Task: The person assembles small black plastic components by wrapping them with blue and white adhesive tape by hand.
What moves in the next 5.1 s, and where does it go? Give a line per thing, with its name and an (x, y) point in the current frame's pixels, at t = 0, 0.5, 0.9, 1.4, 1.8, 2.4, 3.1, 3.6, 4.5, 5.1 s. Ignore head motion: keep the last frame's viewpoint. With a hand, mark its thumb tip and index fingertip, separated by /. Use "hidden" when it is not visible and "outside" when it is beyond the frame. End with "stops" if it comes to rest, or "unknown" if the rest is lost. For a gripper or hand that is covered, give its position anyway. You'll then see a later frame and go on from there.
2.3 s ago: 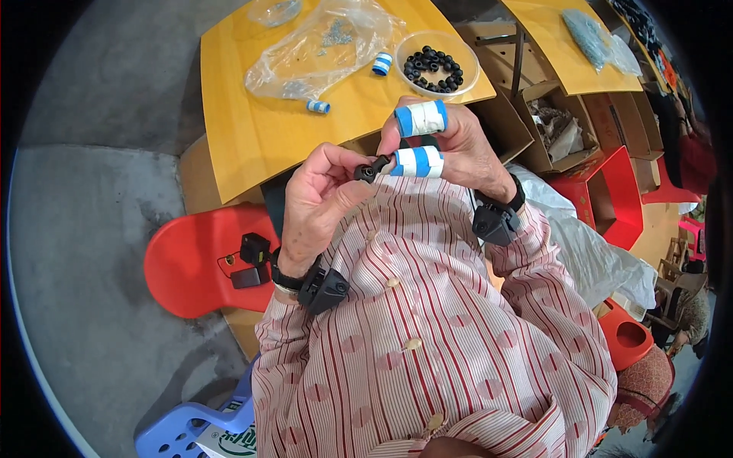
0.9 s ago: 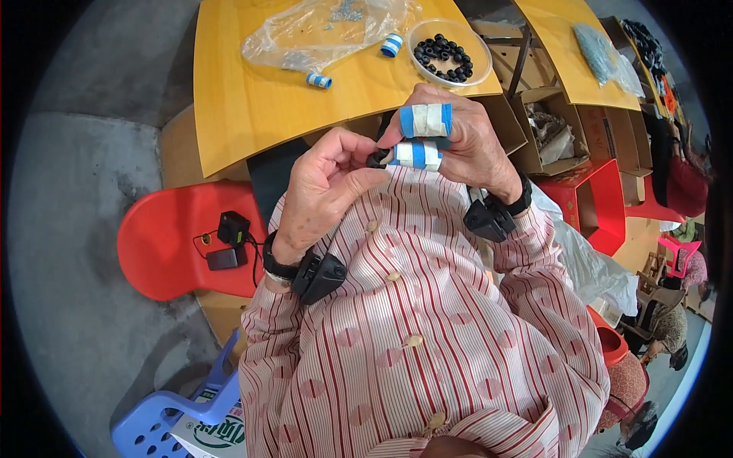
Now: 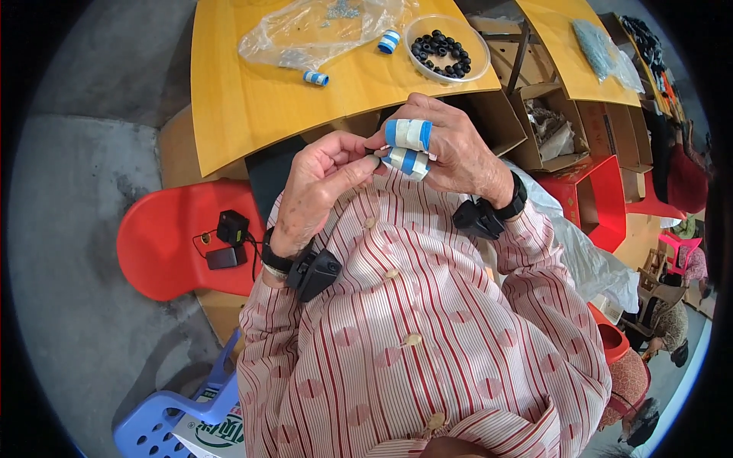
black plastic component assembly: (377, 158) (372, 155) (383, 165) (383, 168) (384, 170) (388, 175) (387, 180) (390, 187) (392, 203) (391, 220)
left hand: (370, 163)/(375, 148) (369, 158)/(372, 151) (380, 168)/(384, 161) (380, 169)/(383, 167) (382, 168)/(386, 167) (373, 175)/(383, 180) (378, 178)/(376, 183) (382, 187)/(379, 191) (406, 259)/(403, 157) (406, 257)/(402, 178)
right hand: (389, 168)/(379, 139) (379, 174)/(353, 113) (382, 179)/(357, 127) (385, 183)/(361, 134) (390, 177)/(364, 137) (385, 195)/(367, 146) (385, 187)/(371, 147) (394, 192)/(397, 169) (389, 217)/(401, 181) (400, 217)/(418, 197)

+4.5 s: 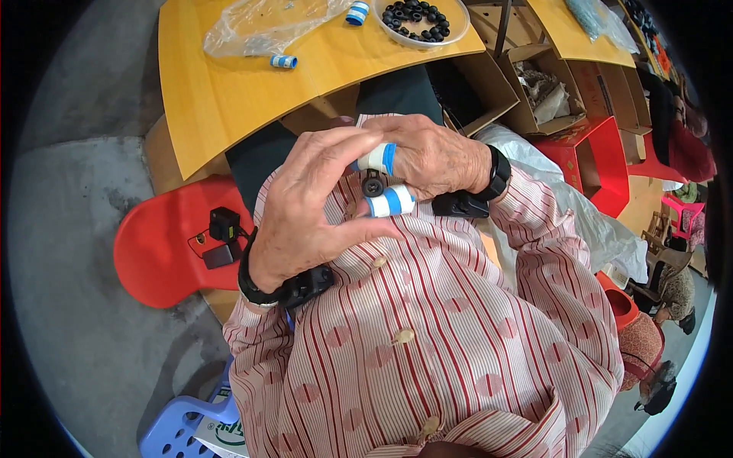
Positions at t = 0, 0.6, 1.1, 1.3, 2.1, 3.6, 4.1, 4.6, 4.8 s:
black plastic component assembly: (372, 185) (373, 204) (375, 190) (378, 173) hidden hidden hidden hidden hidden
left hand: (393, 245)/(374, 135) (392, 243)/(375, 159) (393, 233)/(370, 146) (350, 187)/(322, 148) (286, 85)/(290, 79) (244, 81)/(245, 81) (206, 39)/(201, 48) outside outside
right hand: (371, 200)/(380, 160) (383, 200)/(401, 176) (384, 184)/(388, 164) (377, 186)/(363, 144) (467, 50)/(468, 25) (500, 80)/(504, 56) (527, 81)/(524, 70) (514, 85)/(510, 72) (514, 90)/(511, 78)

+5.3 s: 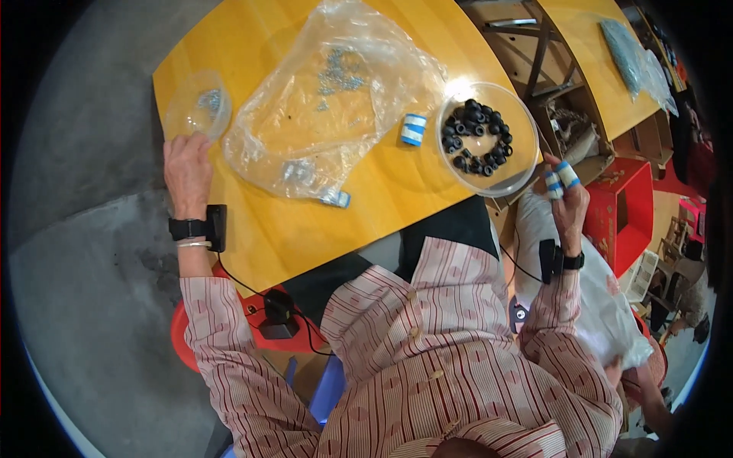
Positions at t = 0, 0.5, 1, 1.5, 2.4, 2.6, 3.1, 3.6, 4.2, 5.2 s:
round black plastic cap: hidden hidden hidden hidden (404, 145) (391, 173) hidden hidden hidden (362, 205)
left hand: (203, 145)/(203, 136) (314, 181)/(316, 165) (340, 157)/(349, 142) (466, 141)/(475, 133) (403, 139)/(404, 130) (389, 170)/(394, 160) (356, 185)/(353, 174) (305, 170)/(304, 160) (313, 180)/(311, 168) (352, 211)/(356, 187)
right hand: (551, 176)/(549, 158) (551, 168)/(551, 152) (541, 146)/(544, 122) (534, 147)/(533, 127) (481, 141)/(471, 130) (467, 138)/(463, 129) (475, 153)/(447, 126) (390, 193)/(379, 175) (362, 135)/(357, 129) (373, 203)/(350, 150)

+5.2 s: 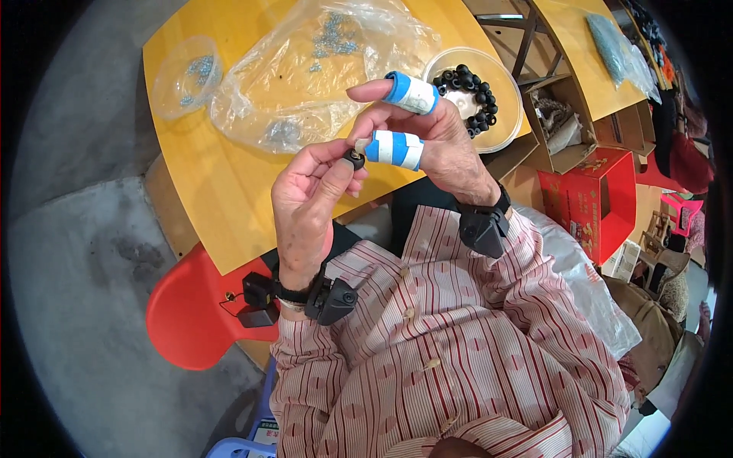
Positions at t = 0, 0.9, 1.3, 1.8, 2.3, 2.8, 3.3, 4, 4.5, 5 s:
round black plastic cap: (354, 159) (346, 164) (351, 165) (351, 166) (351, 175) (328, 187) (336, 183) (355, 180) stops
short black plastic stem: (366, 133) (366, 133) (366, 133) (366, 133) (366, 133) (366, 133) (367, 144) (367, 165) (370, 171) (370, 173)
left hand: (344, 164)/(347, 143) (337, 165)/(344, 147) (340, 167)/(344, 148) (340, 168)/(346, 151) (339, 172)/(346, 154) (329, 194)/(325, 178) (333, 188)/(330, 172) (355, 191)/(348, 172) (360, 188)/(352, 172) (361, 186)/(354, 172)
right hand: (369, 148)/(346, 94) (369, 162)/(340, 143) (368, 160)/(335, 128) (366, 161)/(336, 128) (388, 178)/(346, 159) (401, 121)/(383, 102) (382, 139)/(378, 130) (377, 174)/(360, 155) (377, 179)/(361, 163) (380, 179)/(363, 163)

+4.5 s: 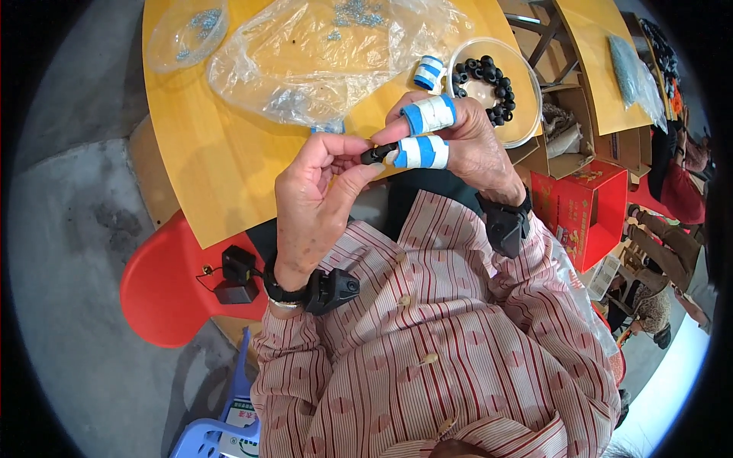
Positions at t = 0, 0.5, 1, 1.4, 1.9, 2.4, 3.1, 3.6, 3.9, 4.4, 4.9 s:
round black plastic cap: (370, 156) (370, 156) (369, 156) (368, 160) (363, 159) (362, 159) (367, 173) (369, 178) (369, 176) (374, 188) (375, 186)
left hand: (371, 166)/(364, 148) (372, 164)/(365, 148) (368, 167)/(360, 147) (369, 172)/(363, 152) (365, 167)/(363, 148) (355, 163)/(359, 150) (354, 177)/(361, 168) (361, 181)/(360, 172) (368, 181)/(361, 172) (363, 181)/(366, 175) (365, 185)/(369, 176)
right hand: (394, 159)/(379, 140) (396, 159)/(379, 140) (391, 163)/(378, 140) (387, 163)/(373, 143) (379, 164)/(367, 146) (379, 185)/(360, 143) (380, 187)/(366, 157) (380, 191)/(365, 158) (391, 184)/(367, 154) (386, 196)/(366, 164) (392, 194)/(369, 163)

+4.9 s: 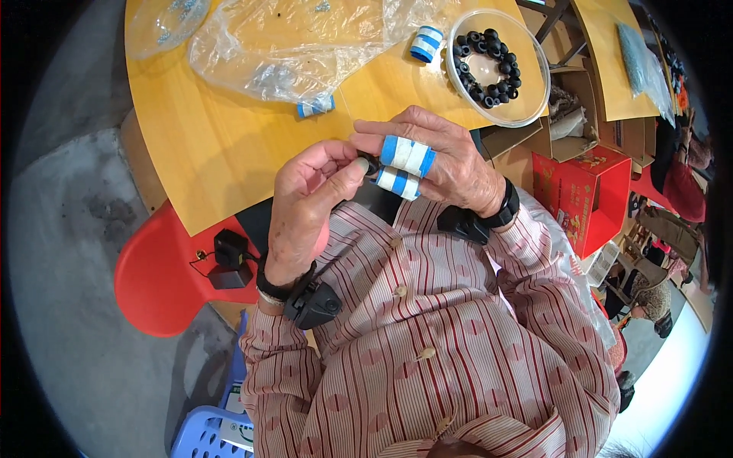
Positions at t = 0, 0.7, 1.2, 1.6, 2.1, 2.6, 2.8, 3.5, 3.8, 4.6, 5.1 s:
round black plastic cap: (368, 165) (371, 172) (378, 164) (385, 168) (385, 173) (387, 180) (386, 182) (389, 189) (386, 189) (381, 198) (384, 207)
left hand: (356, 164)/(361, 154) (360, 170)/(365, 162) (373, 170)/(375, 163) (378, 170)/(380, 164) (383, 184)/(382, 171) (386, 191)/(383, 185) (385, 193)/(379, 187) (380, 195)/(376, 189) (380, 193)/(378, 189) (395, 234)/(389, 155) (397, 245)/(392, 160)
right hand: (386, 174)/(360, 140) (382, 185)/(360, 149) (381, 200)/(353, 117) (381, 192)/(348, 126) (387, 184)/(368, 139) (387, 191)/(372, 146) (390, 192)/(372, 146) (394, 181)/(385, 158) (391, 191)/(369, 155) (389, 212)/(407, 182) (396, 208)/(387, 179)

